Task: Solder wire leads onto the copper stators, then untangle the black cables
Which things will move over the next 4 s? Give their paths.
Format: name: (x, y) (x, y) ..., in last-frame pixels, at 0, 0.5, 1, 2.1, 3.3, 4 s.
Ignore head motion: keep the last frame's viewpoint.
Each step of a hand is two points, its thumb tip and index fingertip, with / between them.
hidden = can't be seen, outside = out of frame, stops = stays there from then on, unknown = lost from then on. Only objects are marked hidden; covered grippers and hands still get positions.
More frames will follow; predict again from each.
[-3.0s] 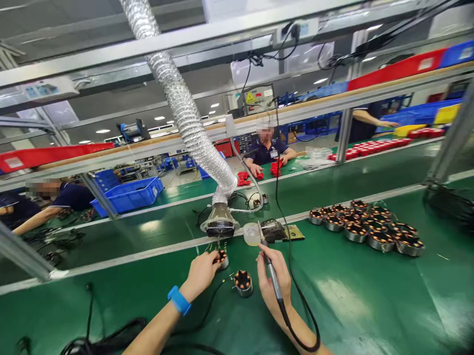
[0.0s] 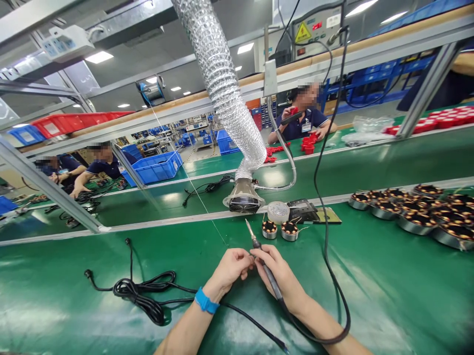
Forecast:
soldering iron: (267, 267) (273, 264) (281, 265) (300, 282) (293, 273) (292, 272)
right hand: (261, 262)/(249, 251) (263, 257)/(257, 246) (268, 254)/(264, 244) (287, 268)/(279, 275) (276, 256)/(270, 255) (277, 257)/(271, 257)

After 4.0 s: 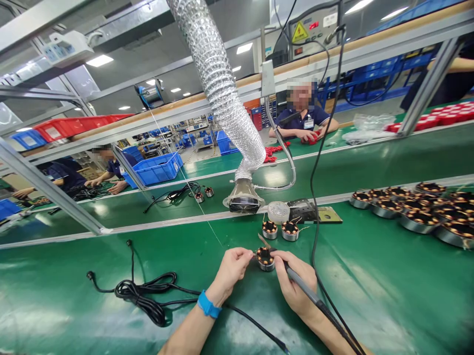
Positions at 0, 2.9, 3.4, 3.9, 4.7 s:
soldering iron: (292, 273) (279, 251) (291, 275) (288, 272) (283, 268)
copper-wound stator: (265, 258) (237, 236) stops
copper-wound stator: (270, 230) (267, 239) (273, 266) (275, 265) (266, 262)
right hand: (277, 258)/(271, 257) (270, 243)/(265, 241) (279, 268)/(275, 262) (274, 267)/(273, 257) (269, 268)/(266, 255)

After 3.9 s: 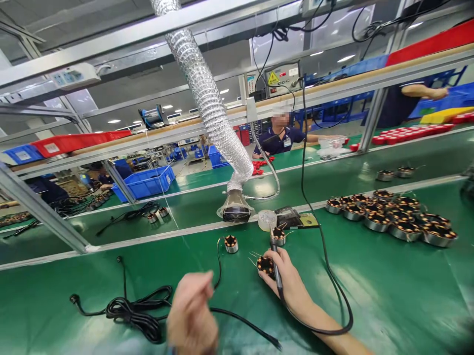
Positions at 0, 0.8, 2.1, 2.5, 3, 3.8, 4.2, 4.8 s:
soldering iron: (277, 272) (272, 269) (273, 267) (277, 266) (270, 265) (265, 259) (262, 264) (266, 262)
copper-wound stator: (265, 266) (257, 265) (258, 262) (261, 260) (254, 263) (253, 265) (254, 265) (254, 260)
bundled black power cables: (138, 314) (138, 314) (138, 314) (140, 307) (139, 309) (140, 306) (140, 306) (142, 303)
thin solder wire: hidden (201, 223) (203, 222) (204, 230) (191, 228) (201, 221) (200, 222) (208, 219)
right hand: (265, 269)/(264, 259) (260, 271)/(258, 258) (261, 268)/(259, 258) (264, 265)/(263, 254) (256, 265)/(254, 254) (250, 256)/(252, 251) (246, 265)/(246, 254) (251, 260)/(250, 256)

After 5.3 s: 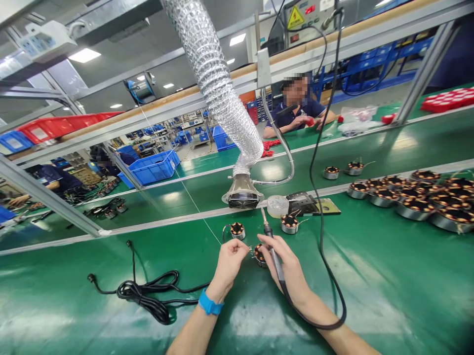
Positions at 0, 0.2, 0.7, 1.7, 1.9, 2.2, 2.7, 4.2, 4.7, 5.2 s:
soldering iron: (274, 255) (285, 253) (292, 264) (296, 260) (291, 261) (278, 260) (265, 257) (299, 268) (301, 266) (303, 264)
right hand: (264, 249)/(257, 238) (272, 247)/(267, 232) (275, 255)/(266, 254) (277, 251)/(268, 249) (274, 251)/(264, 247) (265, 251)/(255, 241) (257, 251)/(245, 236) (278, 256)/(271, 263) unknown

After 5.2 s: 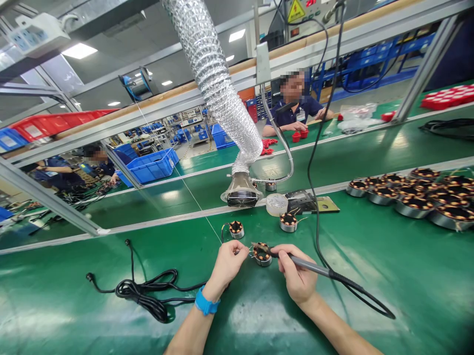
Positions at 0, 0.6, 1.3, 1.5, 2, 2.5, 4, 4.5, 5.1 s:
soldering iron: (301, 262) (262, 256) (264, 262) (264, 261) (270, 256) (272, 257) (302, 275) (299, 271) (269, 258)
right hand: (280, 250)/(270, 253) (257, 253)/(245, 238) (258, 256)/(246, 245) (258, 256)/(248, 245) (260, 251)/(254, 240) (261, 252)/(255, 240) (282, 258)/(274, 267) (279, 253)/(271, 256) (261, 255)/(253, 236)

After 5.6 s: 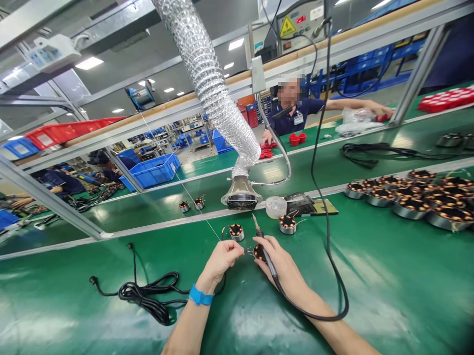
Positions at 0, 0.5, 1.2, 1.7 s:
soldering iron: (268, 260) (268, 258) (260, 258) (277, 253)
copper-wound stator: (260, 253) (259, 254) (250, 252) (242, 242)
thin solder wire: (202, 214) (204, 215) (202, 215) (182, 215)
left hand: (247, 250)/(242, 255) (252, 251)/(251, 255) (245, 239)/(246, 249) (211, 223)/(219, 224)
right hand: (263, 257)/(253, 240) (260, 257)/(253, 239) (255, 251)/(246, 243) (268, 246)/(262, 235)

